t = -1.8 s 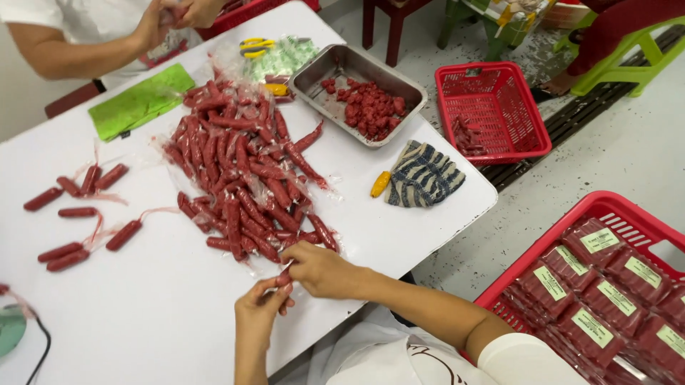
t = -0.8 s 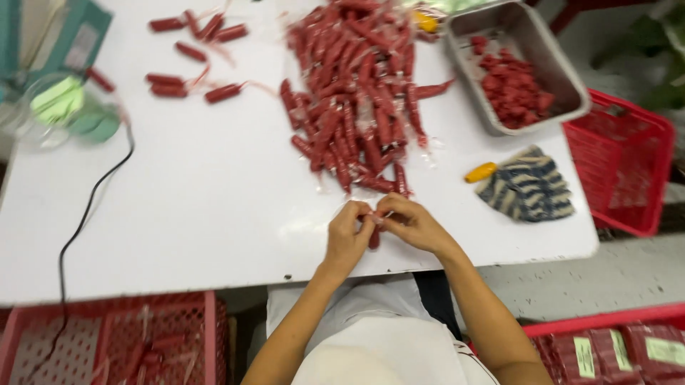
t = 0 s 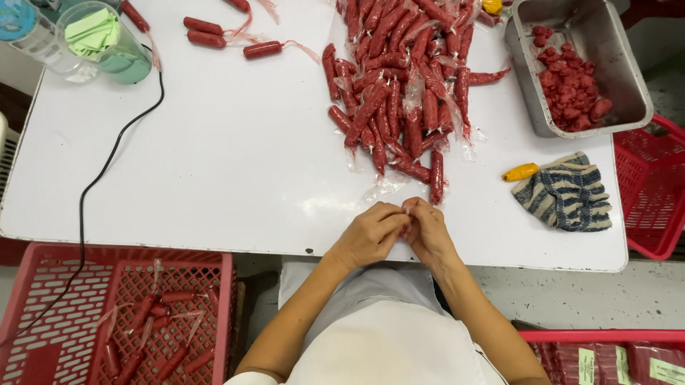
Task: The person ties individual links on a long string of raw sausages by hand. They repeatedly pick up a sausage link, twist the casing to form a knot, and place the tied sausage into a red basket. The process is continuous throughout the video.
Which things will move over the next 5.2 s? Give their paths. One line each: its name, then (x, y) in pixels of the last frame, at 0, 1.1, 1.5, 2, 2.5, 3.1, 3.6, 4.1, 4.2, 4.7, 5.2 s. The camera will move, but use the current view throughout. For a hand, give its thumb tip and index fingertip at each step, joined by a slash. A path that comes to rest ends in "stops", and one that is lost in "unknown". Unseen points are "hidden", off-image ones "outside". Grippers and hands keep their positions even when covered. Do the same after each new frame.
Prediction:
red sausage in clear casing: (406, 226) (445, 230) (361, 209) hidden hidden hidden hidden hidden hidden hidden hidden
red sausage in clear casing: hidden hidden hidden (446, 111) (493, 208) (458, 212) (453, 172) (468, 187) (462, 189) (419, 196) (391, 219)
small yellow hand tool: (520, 172) (520, 172) (520, 172) (520, 172) (520, 172) (520, 172) (516, 174) (488, 198) (483, 198) (518, 182) (518, 182)
left hand: (405, 224)/(412, 219) (450, 227)/(452, 232) (357, 216)/(362, 212) (322, 214)/(327, 194) (539, 167)/(536, 188) (473, 176)/(474, 190) (433, 139)/(446, 153) (445, 150)/(458, 167) (446, 153)/(458, 172) (422, 208)/(421, 205) (367, 236)/(363, 227)
right hand: (406, 206)/(405, 208) (465, 222)/(459, 220) (445, 156)/(439, 159) (456, 114)/(456, 116) (534, 148)/(537, 155) (446, 134)/(449, 136) (525, 184)/(521, 168) (500, 206)/(496, 187) (497, 207)/(492, 189) (446, 228)/(438, 205) (377, 247)/(375, 246)

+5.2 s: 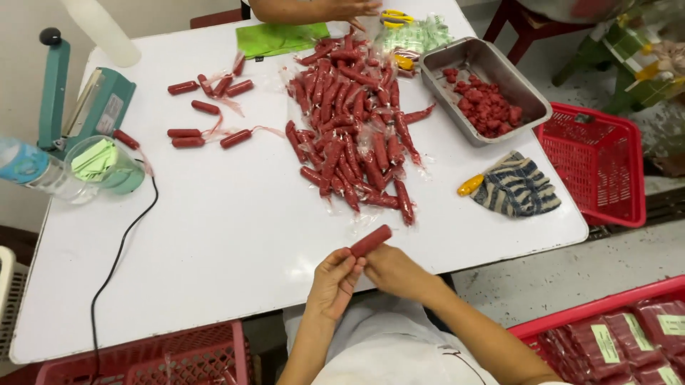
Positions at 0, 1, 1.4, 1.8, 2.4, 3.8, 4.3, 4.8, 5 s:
red sausage in clear casing: (370, 242) (385, 242) (366, 256) (368, 257) (373, 255) hidden hidden hidden hidden
red sausage in clear casing: (405, 201) (405, 201) (405, 201) (405, 201) (405, 201) (416, 235) (381, 243) (429, 200) (459, 209)
left hand: (355, 263)/(350, 256) (378, 239)/(379, 241) (359, 238)/(358, 239) (364, 239)/(367, 239) (375, 249)/(370, 248) (421, 230)/(424, 223) (385, 228)/(396, 235) (427, 200)/(425, 208) (477, 188)/(479, 197)
right hand: (365, 268)/(364, 269) (390, 239)/(384, 231) (368, 236)/(361, 233) (371, 236)/(366, 233) (376, 232)/(374, 238) (431, 223)/(413, 213) (405, 215)/(386, 206) (434, 204)/(438, 203) (479, 188)/(484, 189)

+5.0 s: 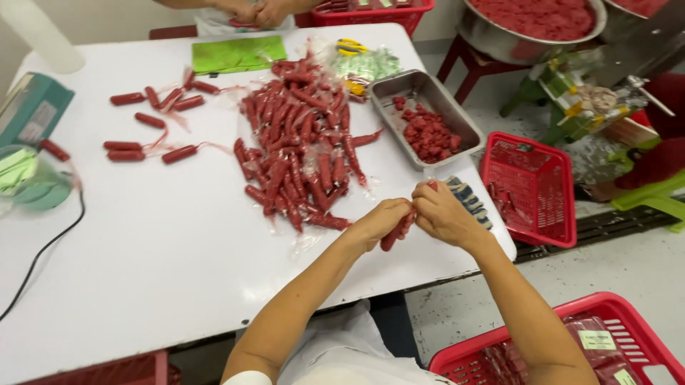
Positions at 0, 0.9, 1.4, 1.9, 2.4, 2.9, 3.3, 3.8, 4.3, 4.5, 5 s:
red sausage in clear casing: (396, 231) (371, 224) (290, 249) (337, 230) (330, 270) (332, 279) (315, 263) (333, 265) (269, 291) outside hidden
red sausage in clear casing: (330, 221) (330, 221) (330, 221) (330, 221) (330, 221) (330, 221) (330, 221) (330, 221) (330, 221) (330, 221) (358, 254)
left hand: (410, 212)/(411, 221) (366, 185)/(362, 198) (308, 261)/(312, 261) (319, 247)/(317, 242) (327, 257)/(325, 252) (326, 259)/(324, 258) (300, 259)/(301, 263) (326, 262)/(324, 262) (270, 294)/(272, 293) (171, 351)/(164, 355) (359, 233)/(365, 238)
right hand: (412, 211)/(417, 213) (430, 137)/(425, 128) (333, 256)/(329, 257) (331, 260)/(336, 266) (336, 251)/(327, 254) (332, 257)/(329, 250) (310, 257)/(301, 252) (334, 249)/(332, 254) (358, 219)/(363, 223) (346, 239)/(355, 234) (369, 223)/(364, 223)

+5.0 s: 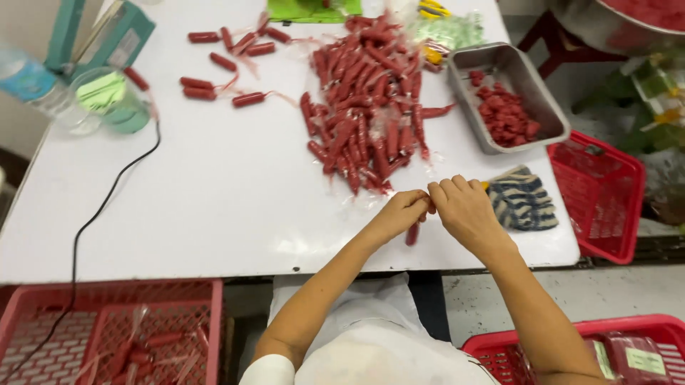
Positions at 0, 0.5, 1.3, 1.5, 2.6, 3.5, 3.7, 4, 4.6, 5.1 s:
red sausage in clear casing: (415, 226) (398, 236) (398, 200) (390, 202) (385, 238) (404, 227) (422, 222) (407, 223) hidden hidden
red sausage in clear casing: (435, 111) (435, 111) (435, 111) (435, 111) (435, 111) (435, 111) (435, 111) (435, 111) (433, 106) (440, 206)
left hand: (428, 204)/(433, 210) (405, 205)/(412, 215) (390, 223)/(386, 219) (386, 223)/(384, 218) (391, 223)/(391, 225) (425, 225)/(419, 227) (441, 219)/(443, 221) (425, 216)/(426, 218) (226, 245)/(219, 234) (456, 187)/(458, 182)
right hand: (441, 195)/(436, 194) (399, 158)/(402, 166) (391, 229)/(391, 233) (394, 225)/(395, 227) (403, 229)/(392, 216) (421, 213)/(415, 217) (449, 207)/(449, 207) (455, 180)/(452, 187) (445, 117)/(441, 112) (475, 174)/(465, 172)

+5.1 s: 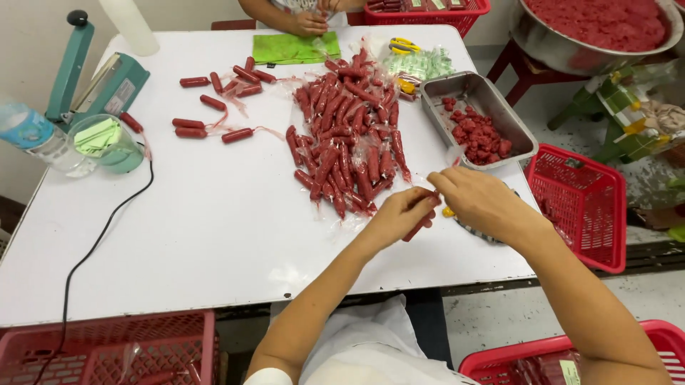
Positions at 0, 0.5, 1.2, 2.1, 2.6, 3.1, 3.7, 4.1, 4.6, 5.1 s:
red sausage in clear casing: (420, 221) (363, 222) (406, 231) (342, 256) (365, 255) (367, 253) (366, 243) (358, 254) (392, 241) (316, 256)
left hand: (433, 202)/(435, 198) (364, 213)/(375, 217) (421, 205)/(412, 216) (347, 262)/(350, 261) (359, 246)/(359, 241) (363, 239)/(358, 241) (364, 238)/(364, 239) (354, 240)/(360, 239) (398, 239)/(392, 241) (317, 255)/(320, 253)
right hand: (449, 189)/(440, 188) (375, 220)/(359, 201) (453, 193)/(459, 194) (370, 242)/(363, 242) (380, 244)/(369, 247) (376, 237)/(369, 231) (372, 239)/(366, 233) (363, 239)/(359, 237) (398, 229)/(396, 232) (365, 193)/(373, 194)

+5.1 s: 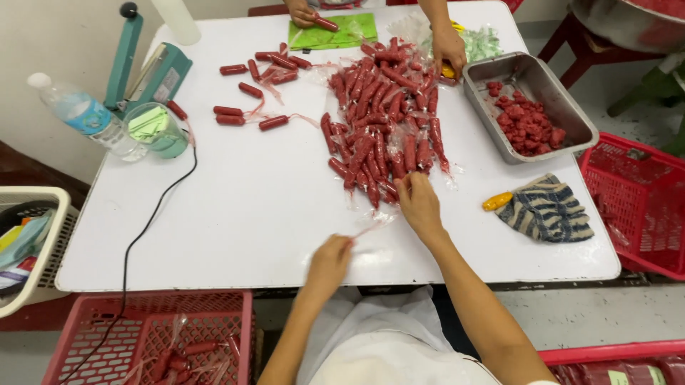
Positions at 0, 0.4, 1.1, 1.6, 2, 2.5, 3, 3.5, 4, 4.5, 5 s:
red sausage in clear casing: (398, 168) (408, 194) (390, 263) (344, 210) (395, 206) (390, 247) (434, 249) (394, 234) (409, 230) (382, 228) (394, 231)
left hand: (346, 246)/(349, 244) (337, 261)/(347, 258) (396, 234)/(399, 249) (366, 233)/(369, 233) (383, 223)/(380, 218) (392, 233)/(389, 229) (423, 236)/(422, 235) (387, 231)/(387, 231) (402, 230)/(404, 223) (389, 228)/(383, 226) (402, 230)/(405, 229)
right hand: (397, 185)/(406, 187) (413, 204)/(419, 199) (398, 220)/(400, 224) (397, 217)/(396, 220) (388, 234)/(388, 234) (398, 233)/(391, 234) (433, 235)/(427, 225) (395, 229)/(388, 229) (407, 232)/(403, 227) (394, 215)/(390, 216) (421, 205)/(419, 207)

